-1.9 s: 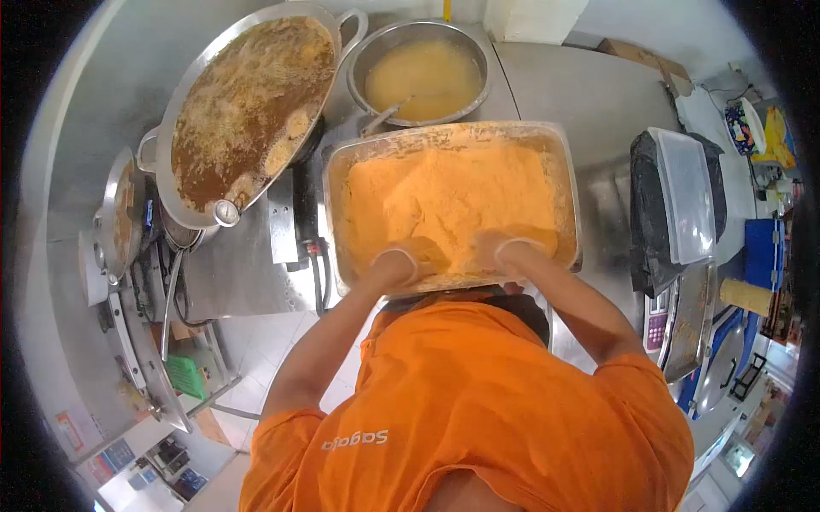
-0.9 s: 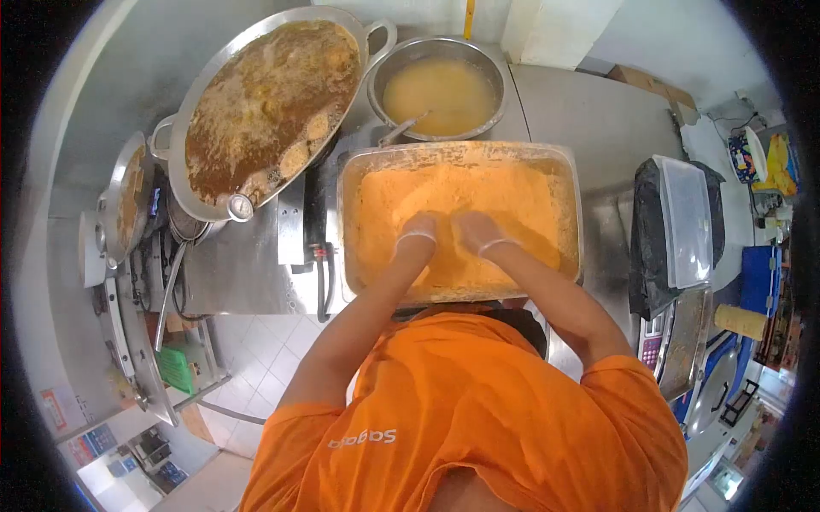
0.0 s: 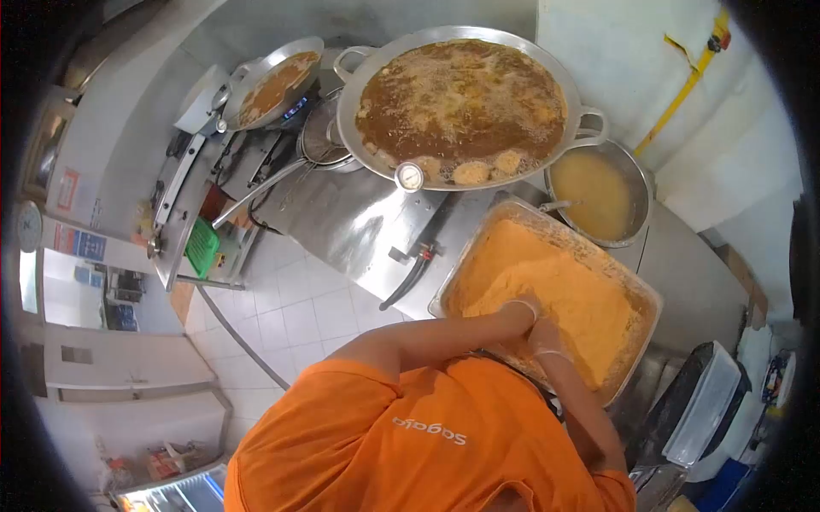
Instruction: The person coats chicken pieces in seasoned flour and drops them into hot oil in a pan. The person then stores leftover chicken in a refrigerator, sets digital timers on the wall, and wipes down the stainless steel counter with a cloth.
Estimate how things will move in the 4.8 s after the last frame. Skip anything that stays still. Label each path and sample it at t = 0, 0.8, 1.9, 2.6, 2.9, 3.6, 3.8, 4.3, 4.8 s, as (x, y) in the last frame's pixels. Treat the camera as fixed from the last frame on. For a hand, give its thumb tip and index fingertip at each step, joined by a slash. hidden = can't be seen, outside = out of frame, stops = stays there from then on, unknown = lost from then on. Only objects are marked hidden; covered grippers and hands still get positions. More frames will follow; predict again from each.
left hand: (525, 310)/(524, 304) (515, 273)/(515, 260) (532, 291)/(526, 284) (517, 298)/(514, 292) (520, 306)/(517, 303) (523, 310)/(520, 308) (516, 300)/(513, 297) (532, 299)/(524, 282) (535, 279)/(529, 270)
right hand: (534, 321)/(537, 317) (559, 292)/(571, 275) (537, 319)/(549, 313) (550, 326)/(551, 314) (543, 323)/(545, 317) (534, 326)/(534, 327) (543, 323)/(546, 326) (536, 316)/(550, 304) (544, 293)/(551, 282)

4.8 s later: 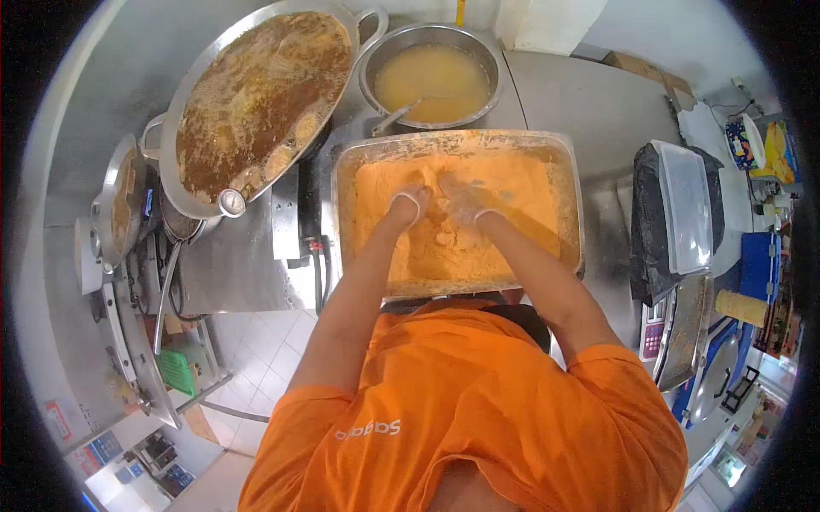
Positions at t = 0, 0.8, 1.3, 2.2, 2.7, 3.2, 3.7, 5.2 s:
flour-coated chicken piece: (438, 205) hidden hidden (446, 219) (438, 218) (431, 216) (423, 215) (447, 204)
left hand: (426, 196)/(418, 191) (424, 240)/(421, 239) (418, 242)/(417, 240) (411, 189)/(397, 185) (416, 223)/(408, 221) (425, 229)/(418, 221) (415, 223)/(399, 210) (417, 208)/(410, 198)
right hand: (444, 202)/(445, 188) (462, 247)/(462, 245) (463, 236)/(466, 234) (457, 195)/(462, 174) (456, 226)/(459, 223) (471, 233)/(471, 231) (448, 227)/(444, 224) (482, 215)/(470, 206)

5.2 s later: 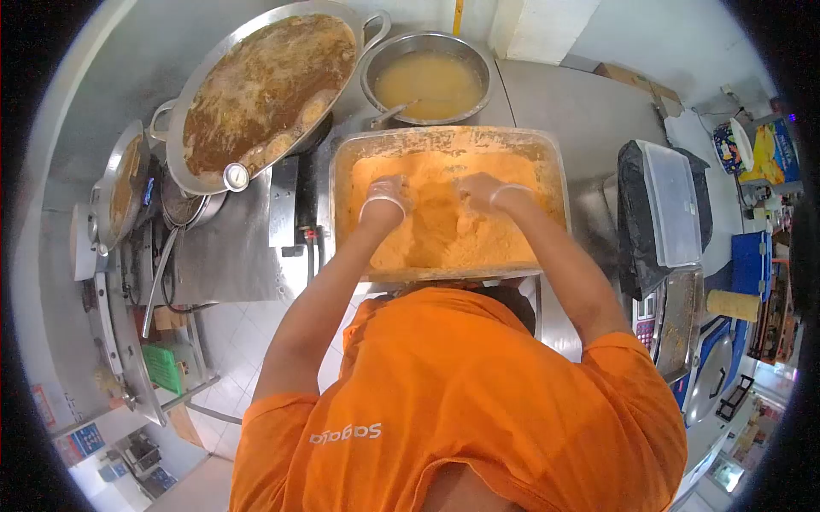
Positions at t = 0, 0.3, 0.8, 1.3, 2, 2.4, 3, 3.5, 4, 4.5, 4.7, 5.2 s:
flour-coated chicken piece: (438, 196) (449, 186) (425, 182) hidden hidden hidden hidden (436, 206) (433, 214) (436, 198) (444, 208) (458, 181)
left hand: (409, 196)/(403, 187) (427, 193)/(424, 181) (452, 232)/(439, 234) (445, 219)/(425, 211) (416, 215)/(415, 215) (424, 218)/(421, 216) (428, 205)/(420, 209) (431, 219)/(414, 215) (418, 210)/(408, 200) (413, 211)/(402, 191) (403, 217)/(389, 200) (425, 219)/(415, 209)
right hand: (472, 205)/(461, 198) (459, 189)/(453, 175) (457, 247)/(463, 221) (449, 231)/(452, 205) (459, 205)/(459, 204) (452, 214)/(458, 213) (456, 210)/(460, 210) (450, 199)/(456, 188) (462, 214)/(452, 199) (439, 195)/(431, 192) (452, 198)/(439, 194) (474, 171)/(450, 165)

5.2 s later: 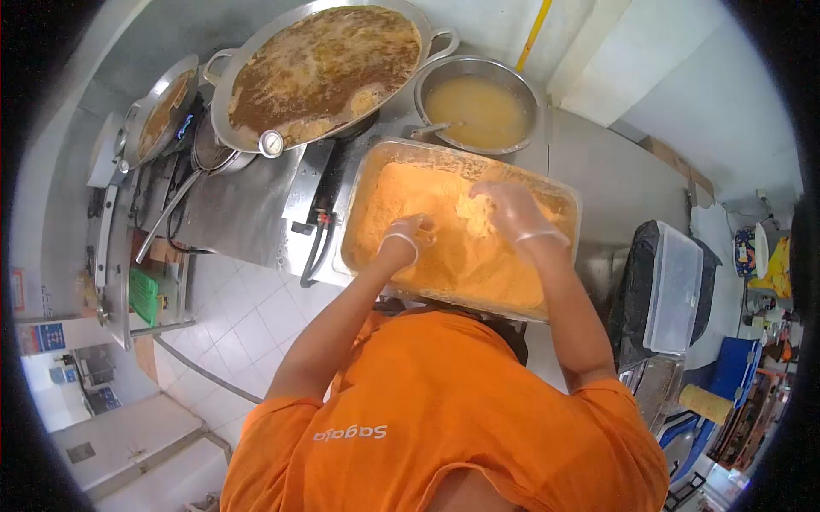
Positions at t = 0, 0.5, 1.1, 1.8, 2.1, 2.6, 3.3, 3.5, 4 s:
flour-coated chicken piece: (477, 212) (460, 160) (125, 117) (163, 122) hidden hidden hidden hidden hidden
left hand: (435, 238)/(429, 225) (397, 240)/(391, 228) (192, 284)/(187, 278) (188, 301)/(185, 299) (189, 287)/(187, 285) (196, 257)/(195, 249) (430, 228)/(431, 220) (443, 213)/(444, 214) (457, 221)/(453, 228)
right hand: (494, 208)/(474, 196) (484, 145)/(456, 132) (125, 101)/(122, 105) (159, 111)/(159, 107) (153, 76)/(155, 73) (157, 75)/(174, 65) (478, 208)/(436, 226) (488, 230)/(455, 225) (530, 231)/(481, 218)

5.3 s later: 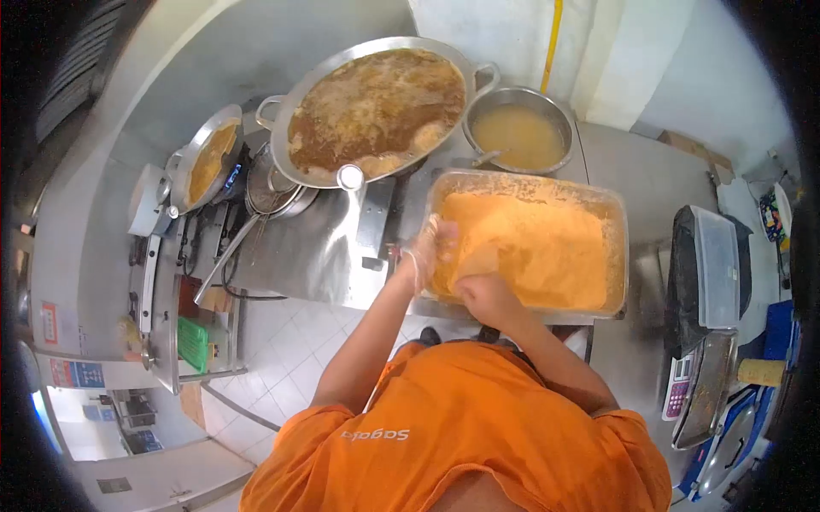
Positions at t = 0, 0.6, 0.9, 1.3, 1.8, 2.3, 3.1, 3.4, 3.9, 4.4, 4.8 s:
clear plastic lid: (716, 268) (716, 268) (716, 268) (716, 268) (716, 268) (716, 268) (712, 269) (716, 266) (712, 249) (617, 279) (567, 250)
clear plastic lid: hidden hidden hidden hidden hidden hidden hidden hidden (701, 234) (527, 249) (470, 246)
left hand: (432, 214)/(451, 225) (446, 245)/(464, 250) (448, 253)/(466, 251) (462, 249)/(481, 253) (460, 240)/(485, 232) (411, 264)/(429, 259) (464, 288)/(465, 265) (562, 277)/(561, 253) (669, 252)/(667, 250) (482, 262)/(481, 251) (423, 255)/(417, 245)
right hand: (468, 284)/(469, 281) (472, 247)/(475, 244) (458, 243)/(461, 234) (482, 239)/(482, 237) (497, 248)/(496, 254) (602, 239)/(603, 237) (707, 316)/(706, 318) (700, 324)/(704, 325) (686, 310)/(687, 304) (579, 345)/(578, 339) (527, 310)/(528, 313)

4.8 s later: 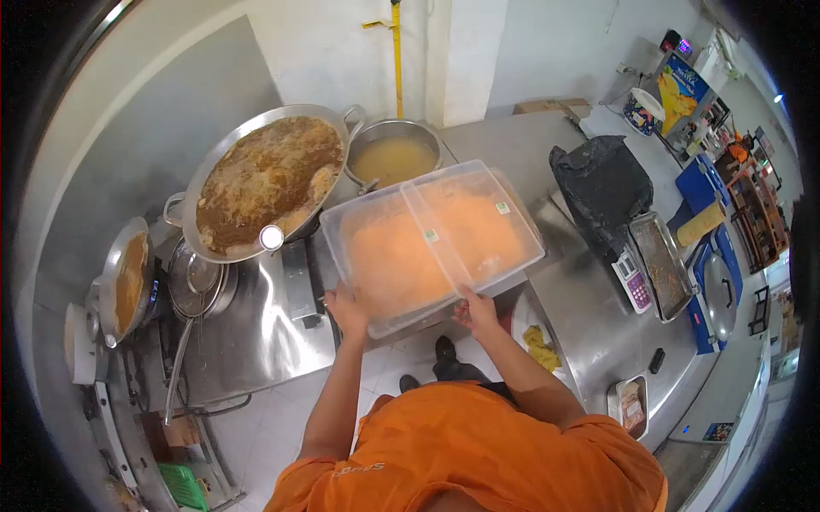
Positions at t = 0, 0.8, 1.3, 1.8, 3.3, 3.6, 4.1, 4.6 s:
metal tray of orange seasoned flour: (433, 250) (477, 216) (498, 167) (501, 145) (509, 133) stops
clear plastic lid: (471, 227) (485, 180) (511, 130) (534, 115) (560, 107) (560, 107) (560, 107) (537, 116)
clear plastic lid: (391, 260) (477, 237) (501, 173) (489, 147) (492, 133) stops
tray covered with black plastic bag: (602, 189) (602, 189) (602, 189) (602, 189) (602, 189) (601, 192) (591, 207) (549, 233)
left hand: (355, 285)/(346, 280) (488, 278)/(489, 277) (504, 201)/(504, 204) (464, 155)/(461, 160) (487, 136)/(478, 139) (577, 169)/(564, 169) (560, 203)/(550, 199) (503, 231)/(493, 225)
right hand: (465, 288)/(467, 292) (534, 191)/(533, 195) (552, 151)/(553, 153) (532, 154)/(529, 137) (579, 141)/(581, 131) (604, 176)/(607, 172) (572, 223)/(576, 217) (547, 154)/(554, 146)

